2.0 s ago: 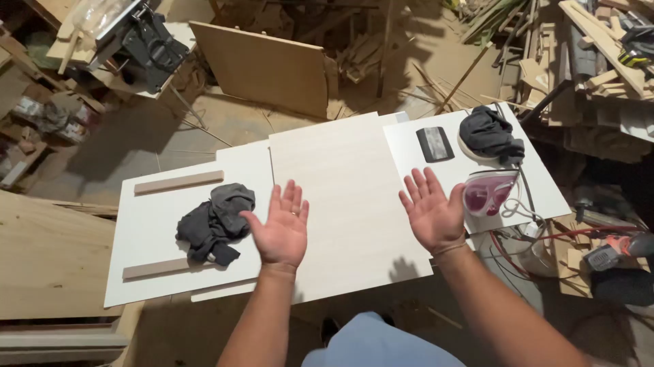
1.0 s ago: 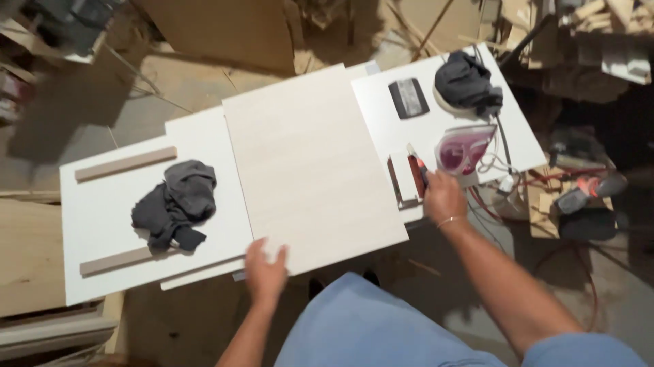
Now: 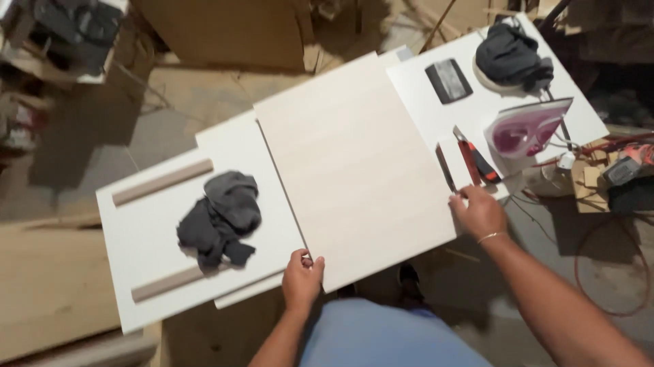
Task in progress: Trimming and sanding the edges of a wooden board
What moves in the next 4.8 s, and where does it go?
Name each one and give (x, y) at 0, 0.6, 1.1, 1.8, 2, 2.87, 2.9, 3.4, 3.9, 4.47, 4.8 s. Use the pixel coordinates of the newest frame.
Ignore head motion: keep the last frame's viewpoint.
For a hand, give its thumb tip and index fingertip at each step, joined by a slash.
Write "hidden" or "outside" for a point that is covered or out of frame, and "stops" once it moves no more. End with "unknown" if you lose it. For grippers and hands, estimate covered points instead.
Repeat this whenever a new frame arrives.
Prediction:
pale wood-grain board: (353, 168) (358, 178) (331, 116) (225, 171) (227, 151) (341, 183) (343, 182) (357, 170) (345, 152) stops
orange and black utility knife: (475, 156) (475, 156) (475, 156) (475, 156) (475, 156) (475, 156) (475, 156) (475, 156) (473, 152) (499, 231) (509, 252)
left hand: (321, 260)/(308, 253) (299, 189)/(297, 201) (273, 149)/(289, 151) (257, 148)/(285, 145) (237, 149)/(273, 141) (281, 208)/(283, 213) (284, 208)/(284, 213) (304, 200)/(294, 212) (379, 243)/(361, 213) (405, 204)/(384, 171) (411, 195)/(388, 164)
right hand: (456, 198)/(461, 195) (449, 172)/(454, 191) (474, 255)/(472, 206) (385, 238)/(385, 201) (360, 181)/(370, 180) (429, 192)/(438, 217) (431, 193)/(441, 219) (438, 183)/(442, 201) (477, 176)/(482, 154) (500, 235)/(488, 224) (508, 259)/(495, 247)

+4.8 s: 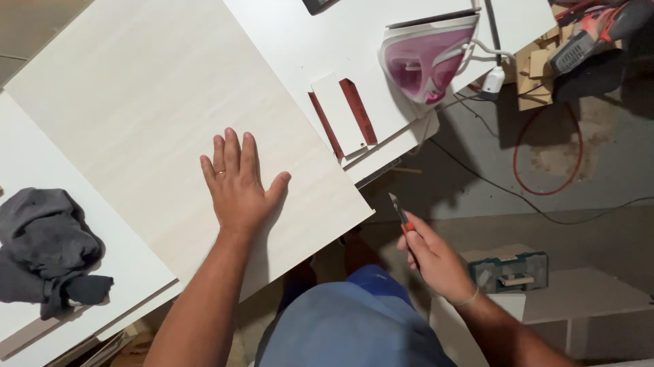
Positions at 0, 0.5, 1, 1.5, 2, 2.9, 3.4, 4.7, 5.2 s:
orange and black utility knife: (411, 232) (397, 240) (397, 242) (395, 238) (394, 238) (395, 236) (395, 238) (395, 214) (392, 210)
right hand: (413, 234)/(403, 215) (400, 244)/(391, 222) (398, 246)/(390, 222) (394, 243)/(386, 221) (392, 241)/(386, 220) (391, 238)/(383, 219) (390, 242)/(384, 221) (374, 217)/(366, 215) (378, 206)/(382, 223)

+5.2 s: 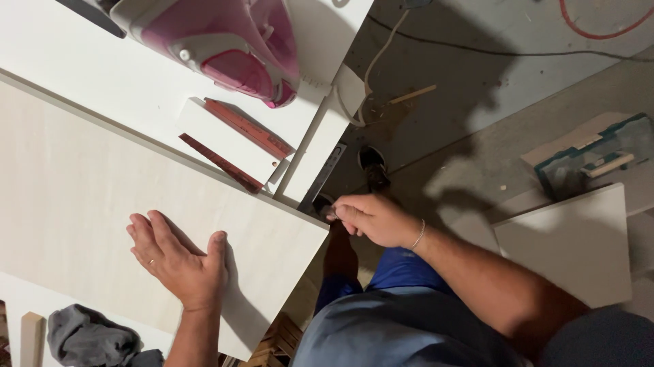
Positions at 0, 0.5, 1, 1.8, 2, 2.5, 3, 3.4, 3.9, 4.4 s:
pale wood-grain board: (102, 201) (102, 201) (102, 201) (102, 201) (102, 201) (102, 201) (102, 201) (102, 201) (119, 211) (116, 224)
orange and black utility knife: (349, 216) (348, 222) (349, 226) (365, 240) (364, 239) (369, 231) (363, 229) (376, 246) (369, 254) (367, 249)
left hand: (219, 233)/(152, 214) (220, 232)/(151, 213) (221, 233)/(152, 215) (220, 232)/(152, 213) (221, 232)/(152, 213) (233, 229)/(159, 212) (231, 227)/(155, 210) (231, 224)/(155, 208) (232, 225)/(153, 206) (192, 290)/(140, 247)
right hand: (338, 210)/(350, 228) (335, 217)/(336, 228) (336, 219)/(348, 233) (351, 212)/(333, 224) (349, 214)/(335, 228) (353, 228)/(345, 227) (352, 225)/(343, 219) (352, 227)/(347, 231) (346, 224)/(344, 217) (344, 218)/(343, 215)

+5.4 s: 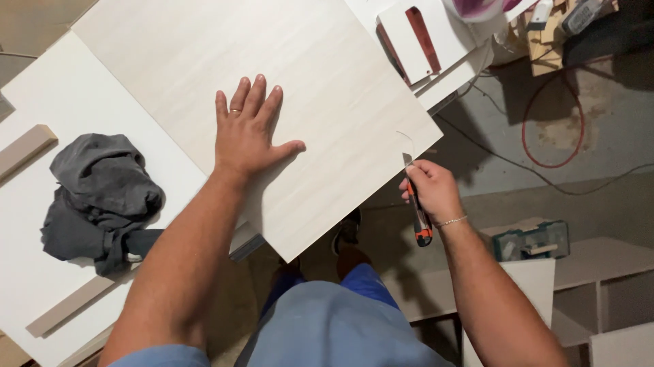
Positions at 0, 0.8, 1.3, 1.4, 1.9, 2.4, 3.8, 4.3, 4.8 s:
orange and black utility knife: (415, 201) (347, 259) (339, 291) (384, 262) (458, 158) (459, 144) (441, 183) (437, 184) (412, 204)
right hand: (409, 169)/(404, 170) (341, 227)/(337, 235) (326, 265)/(321, 269) (380, 226)/(377, 233) (449, 144)/(443, 147) (448, 136)/(446, 142) (436, 146)/(429, 152) (433, 148)/(426, 154) (407, 168)/(400, 175)

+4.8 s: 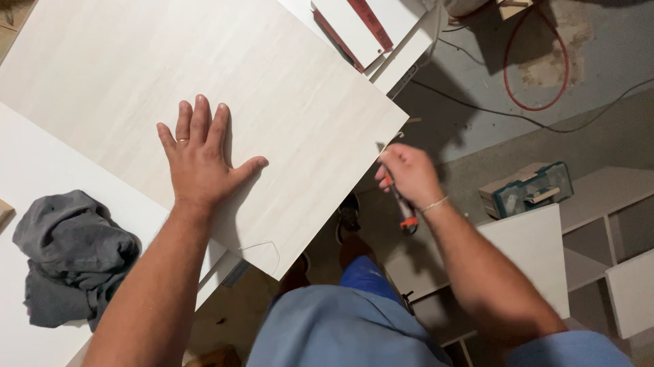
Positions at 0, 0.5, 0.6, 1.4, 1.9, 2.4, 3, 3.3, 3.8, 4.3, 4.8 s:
orange and black utility knife: (395, 191) (395, 190) (391, 195) (385, 204) (355, 244) (355, 241) (346, 252) (329, 271) (304, 308) (372, 270) (436, 170)
right hand: (383, 155)/(378, 164) (383, 156)/(377, 163) (378, 161)/(373, 168) (372, 170)/(367, 175) (337, 216)/(334, 227) (341, 211)/(340, 225) (333, 222)/(331, 236) (317, 241)/(312, 252) (286, 279)/(287, 293) (358, 263)/(352, 243) (427, 136)/(419, 146)

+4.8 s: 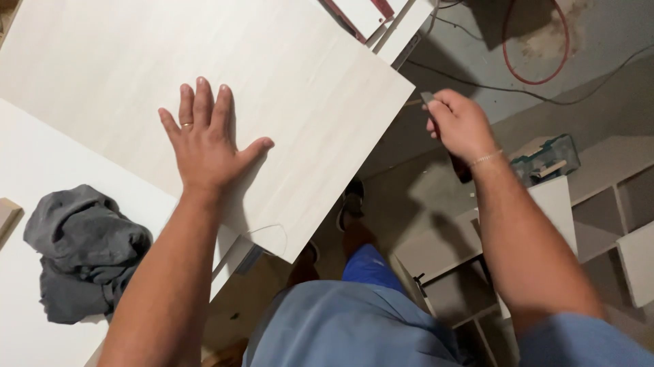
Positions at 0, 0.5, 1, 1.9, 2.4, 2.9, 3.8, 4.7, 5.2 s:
orange and black utility knife: (446, 138) (437, 93) (434, 99) (415, 156) (413, 155) (376, 211) (337, 266) (325, 279) (323, 302)
right hand: (435, 103)/(427, 115) (424, 84)/(421, 93) (424, 91)/(420, 100) (399, 122)/(393, 131) (398, 121)/(395, 131) (360, 177)/(356, 187) (317, 242)/(314, 244) (308, 254)/(305, 258) (303, 293)/(303, 302)

